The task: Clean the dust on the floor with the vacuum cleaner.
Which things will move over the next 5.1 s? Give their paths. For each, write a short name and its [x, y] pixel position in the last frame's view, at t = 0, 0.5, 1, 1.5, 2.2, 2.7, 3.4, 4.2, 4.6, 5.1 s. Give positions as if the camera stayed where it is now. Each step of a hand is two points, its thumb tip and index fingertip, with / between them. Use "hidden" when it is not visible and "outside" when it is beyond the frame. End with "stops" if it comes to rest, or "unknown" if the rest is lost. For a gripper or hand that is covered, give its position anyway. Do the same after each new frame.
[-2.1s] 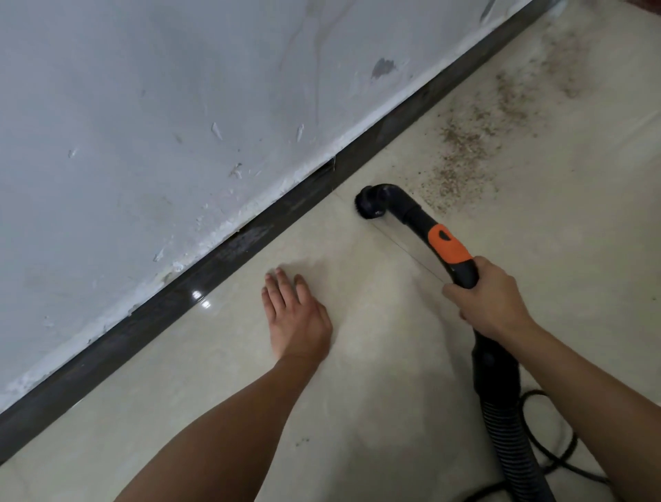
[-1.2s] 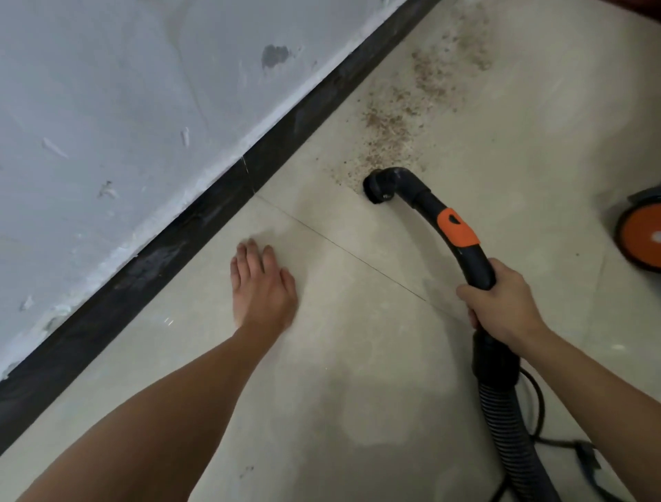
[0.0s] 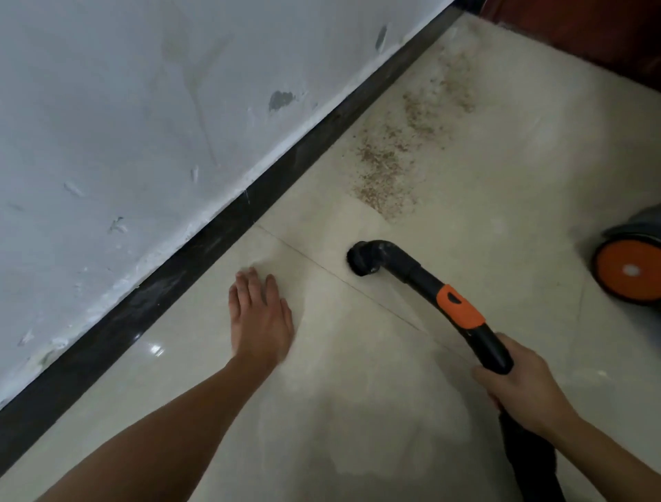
black vacuum hose wand with orange slider and brush nozzle: [461, 308] [482, 261] [398, 186] [480, 258] [515, 268] [461, 201] [424, 159] [450, 196] [584, 256] [560, 216]
left hand: [280, 299]/[264, 276] [304, 238]/[287, 222] [304, 236]/[288, 226] [305, 238]/[288, 226] [321, 222]/[294, 215] [321, 220]/[293, 217] [320, 218]/[292, 212] [332, 227]/[303, 213] [353, 211]/[329, 198] [351, 213]/[328, 199]
right hand: [480, 377]/[483, 366] [486, 318]/[495, 313] [401, 233]/[409, 224] [500, 310]/[502, 295] [521, 322]/[530, 313] [473, 242]/[483, 231] [442, 202]/[446, 192] [470, 238]/[478, 232] [600, 310]/[602, 298] [560, 263]/[571, 262]

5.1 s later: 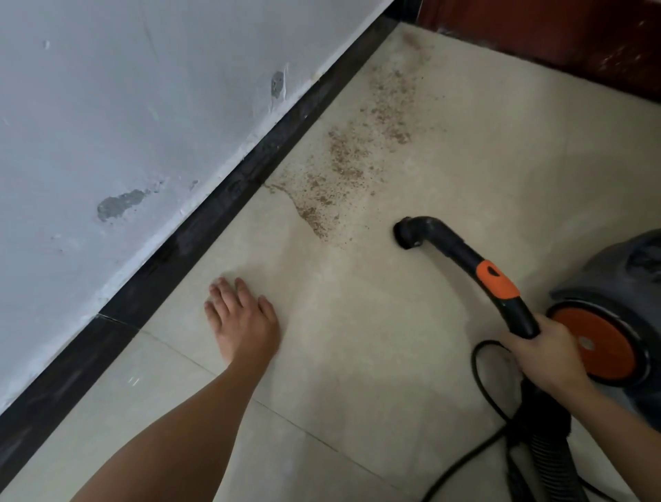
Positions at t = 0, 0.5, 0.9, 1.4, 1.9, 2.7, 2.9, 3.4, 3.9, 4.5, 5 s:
black vacuum hose wand with orange slider and brush nozzle: [498, 282] [445, 274] [416, 249] [385, 221] [345, 181] [470, 286] [532, 289] [471, 257] [402, 205] [352, 171] [420, 235]
left hand: [258, 299]/[233, 282] [259, 298]/[232, 280] [259, 296]/[231, 278] [259, 296]/[231, 278] [258, 295]/[230, 277] [258, 298]/[231, 279] [260, 299]/[240, 278] [274, 289]/[259, 270] [274, 285]/[256, 264] stops
right hand: [503, 340]/[514, 341] [462, 330]/[469, 324] [432, 301]/[441, 296] [401, 268]/[407, 262] [361, 226]/[366, 221] [485, 345]/[495, 343] [534, 351]/[546, 354] [481, 317]/[488, 309] [415, 253]/[420, 246] [367, 216]/[372, 207] [446, 284]/[450, 274]

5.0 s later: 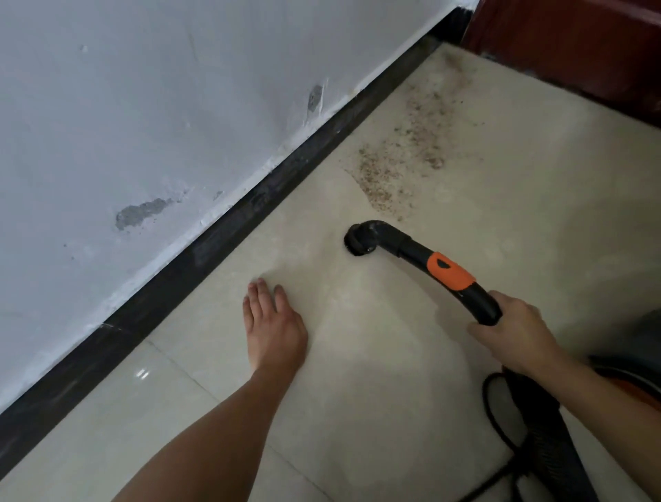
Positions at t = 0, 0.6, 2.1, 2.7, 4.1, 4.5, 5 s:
black vacuum hose wand with orange slider and brush nozzle: [450, 272] [468, 230] [516, 342] [481, 266] [450, 197] [520, 299] [475, 302]
right hand: [474, 330]/[480, 320] [477, 283]/[486, 277] [544, 417]/[550, 413] [491, 324]/[500, 324] [460, 249]/[468, 243] [542, 372]/[555, 371] [492, 371]/[504, 365]

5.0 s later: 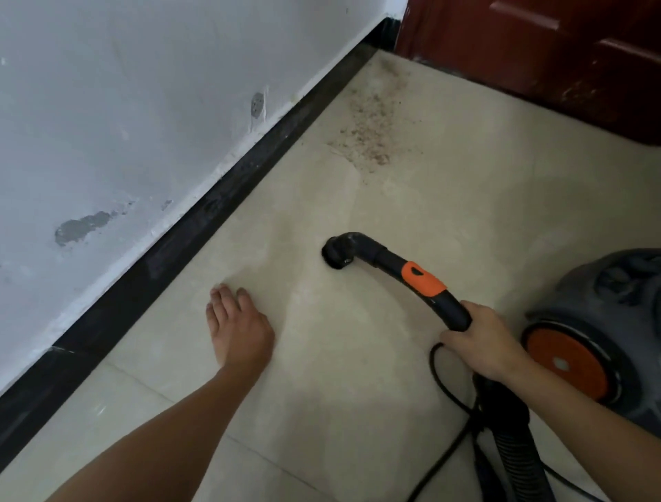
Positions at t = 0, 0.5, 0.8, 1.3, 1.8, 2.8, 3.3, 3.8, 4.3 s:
black vacuum hose wand with orange slider and brush nozzle: [423, 279] [439, 196] [399, 158] [362, 145] [407, 204] [453, 193] [437, 178] [435, 160] [386, 131]
left hand: [252, 312]/[237, 290] [297, 228]/[284, 215] [299, 226]/[283, 210] [297, 227]/[283, 213] [296, 226]/[281, 214] [305, 224]/[283, 214] [326, 190]/[310, 175] [320, 195]/[307, 183] [321, 196]/[307, 182]
right hand: [444, 339]/[453, 332] [441, 243]/[448, 240] [400, 199]/[407, 195] [369, 189]/[373, 184] [418, 246]/[422, 237] [444, 227]/[454, 226] [436, 194]/[437, 207] [432, 180]/[436, 188] [385, 152]/[392, 159]

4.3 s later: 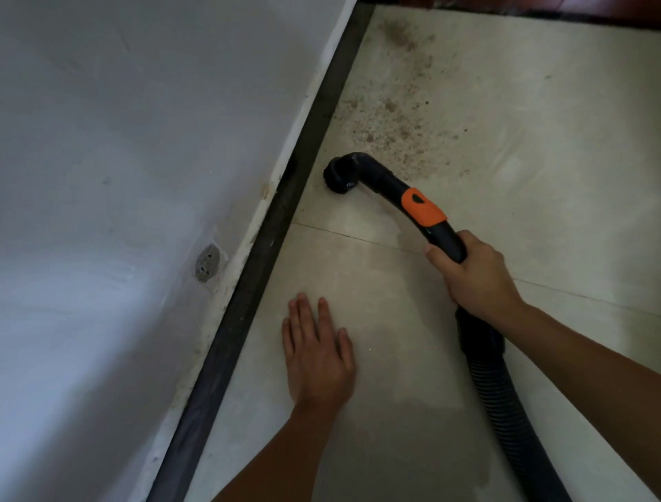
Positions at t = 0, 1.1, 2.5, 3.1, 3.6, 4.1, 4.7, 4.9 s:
black vacuum hose wand with orange slider and brush nozzle: [422, 208] [493, 266] [421, 249] [507, 212] [448, 190] [483, 212] [533, 173] [496, 164]
right hand: [426, 247]/[440, 252] [495, 313]/[511, 318] [435, 298]/[446, 293] [507, 264]/[521, 266] [455, 237]/[472, 234] [484, 266]/[497, 266] [524, 223]/[537, 228] [497, 214]/[511, 210]

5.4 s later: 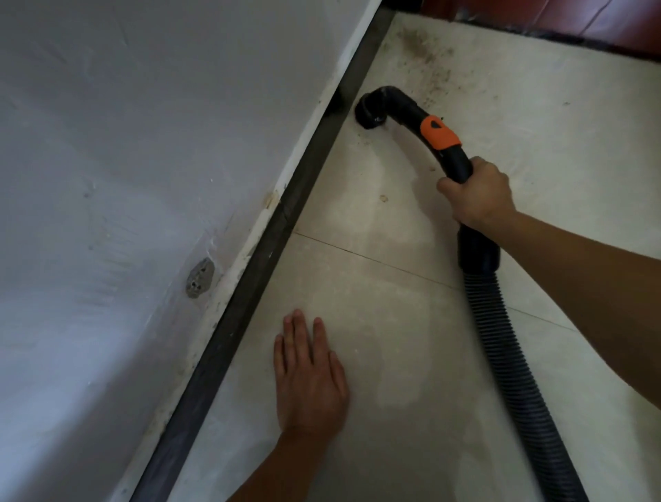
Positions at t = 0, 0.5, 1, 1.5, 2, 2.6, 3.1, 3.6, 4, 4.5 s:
black vacuum hose wand with orange slider and brush nozzle: [440, 135] [459, 172] [518, 295] [619, 324] outside hidden hidden hidden hidden hidden
left hand: [330, 354]/[314, 323] [329, 354]/[312, 323] [330, 355]/[313, 323] [331, 359]/[313, 326] outside unknown
right hand: [441, 180]/[455, 175] [470, 226]/[478, 215] [519, 358]/[535, 357] [605, 395]/[624, 392] outside unknown

